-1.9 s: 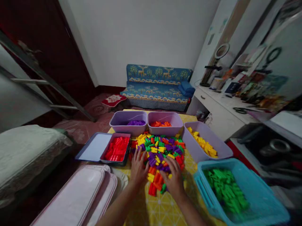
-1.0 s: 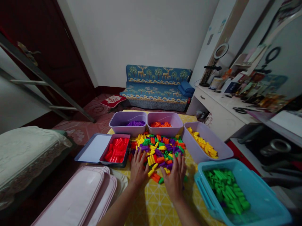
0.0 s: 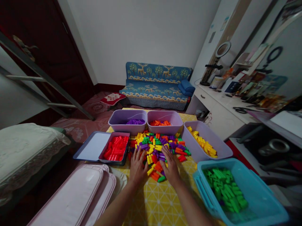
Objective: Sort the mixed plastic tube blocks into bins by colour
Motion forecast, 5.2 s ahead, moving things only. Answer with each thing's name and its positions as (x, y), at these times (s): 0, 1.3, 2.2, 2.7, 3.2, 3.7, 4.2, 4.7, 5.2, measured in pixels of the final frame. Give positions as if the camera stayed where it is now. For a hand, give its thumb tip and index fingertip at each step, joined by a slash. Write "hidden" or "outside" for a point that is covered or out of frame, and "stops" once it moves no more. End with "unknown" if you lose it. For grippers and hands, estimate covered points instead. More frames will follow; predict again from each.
pile of mixed colour tube blocks: (158, 153) (161, 152) (165, 151) stops
yellow tube block: (159, 148) (159, 148) (166, 148) (178, 142) hidden hidden hidden hidden hidden
left hand: (145, 161)/(146, 151) (146, 161)/(149, 153) (160, 150)/(163, 147) (171, 139)/(173, 142) (202, 141)/(201, 136) (162, 144)/(166, 138) (146, 151)/(152, 144) (149, 147)/(146, 140) (149, 143)/(144, 141)
right hand: (164, 161)/(162, 149) (171, 164)/(172, 157) (173, 162)/(173, 156) (171, 160)/(172, 153) unknown

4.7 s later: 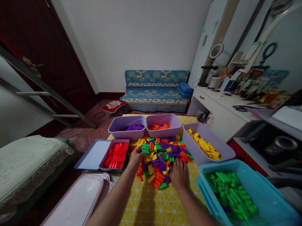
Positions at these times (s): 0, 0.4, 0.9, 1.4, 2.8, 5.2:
green tube block: (145, 149) (146, 146) (204, 172) hidden hidden hidden
left hand: (148, 152)/(145, 146) (148, 148)/(144, 147) (201, 174)/(200, 165) (187, 166)/(192, 160) (147, 158)/(152, 151) (179, 163)/(183, 157)
right hand: (173, 166)/(174, 160) (173, 166)/(174, 158) (176, 163)/(178, 158) (179, 162)/(176, 155) (173, 166)/(174, 160) unknown

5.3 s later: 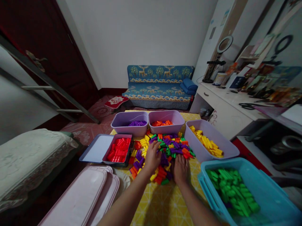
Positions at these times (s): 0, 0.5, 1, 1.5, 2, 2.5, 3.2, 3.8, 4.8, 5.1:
yellow tube block: hidden (153, 149) (156, 144) (196, 137) hidden hidden hidden hidden hidden hidden
left hand: (164, 153)/(168, 145) (153, 152)/(156, 148) (158, 147)/(154, 143) (199, 143)/(198, 137) (169, 146)/(172, 138) (145, 146)/(147, 141) (146, 159)/(151, 156) (149, 161)/(151, 161) (149, 160)/(151, 154) (151, 153)/(151, 153)

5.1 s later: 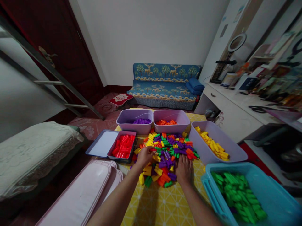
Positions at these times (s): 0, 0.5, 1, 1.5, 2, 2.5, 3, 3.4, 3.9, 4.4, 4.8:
red tube block: (152, 150) (150, 151) (135, 145) (130, 140) hidden hidden hidden hidden hidden hidden hidden
orange tube block: hidden hidden hidden hidden (165, 177) (153, 148) (153, 146) (150, 144) (160, 139) (161, 124) hidden
left hand: (155, 152)/(155, 152) (155, 154)/(154, 153) (133, 136)/(137, 137) (133, 139)/(133, 136) (164, 182)/(171, 170) (155, 151)/(153, 150) (155, 149)/(151, 146) (151, 144)/(152, 146) (161, 141)/(158, 143) (162, 123)/(161, 124) (159, 140)/(161, 137)

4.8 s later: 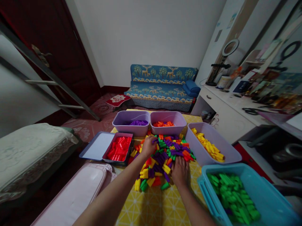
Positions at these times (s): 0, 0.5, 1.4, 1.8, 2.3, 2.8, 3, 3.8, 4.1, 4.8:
purple tube block: hidden (154, 147) (153, 140) (136, 123) hidden hidden hidden hidden hidden hidden
left hand: (156, 142)/(158, 138) (155, 150)/(157, 145) (155, 141)/(153, 140) (138, 123)/(137, 123) (161, 152)/(163, 148) (169, 162)/(166, 157) (164, 158)/(163, 156) (168, 162)/(170, 152) (166, 156)/(168, 152) (165, 144)/(163, 144)
right hand: (174, 163)/(176, 157) (175, 163)/(176, 156) (174, 163)/(176, 157) (174, 163)/(175, 157) (175, 163)/(176, 157) (175, 165)/(173, 154) (174, 166)/(171, 152) (177, 162)/(179, 152) stops

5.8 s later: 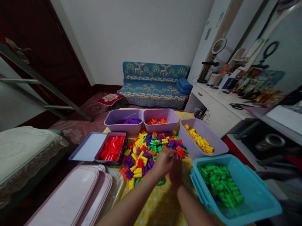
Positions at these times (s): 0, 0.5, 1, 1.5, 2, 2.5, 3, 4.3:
red tube block: (140, 163) (140, 163) (140, 163) (142, 162) (135, 161) (133, 159) (134, 152) hidden
left hand: (173, 158)/(180, 155) (136, 174)/(133, 163) (141, 171)/(138, 161) (144, 165)/(140, 156) (137, 157)/(136, 150) (135, 160)/(131, 153) (139, 149)/(138, 146) unknown

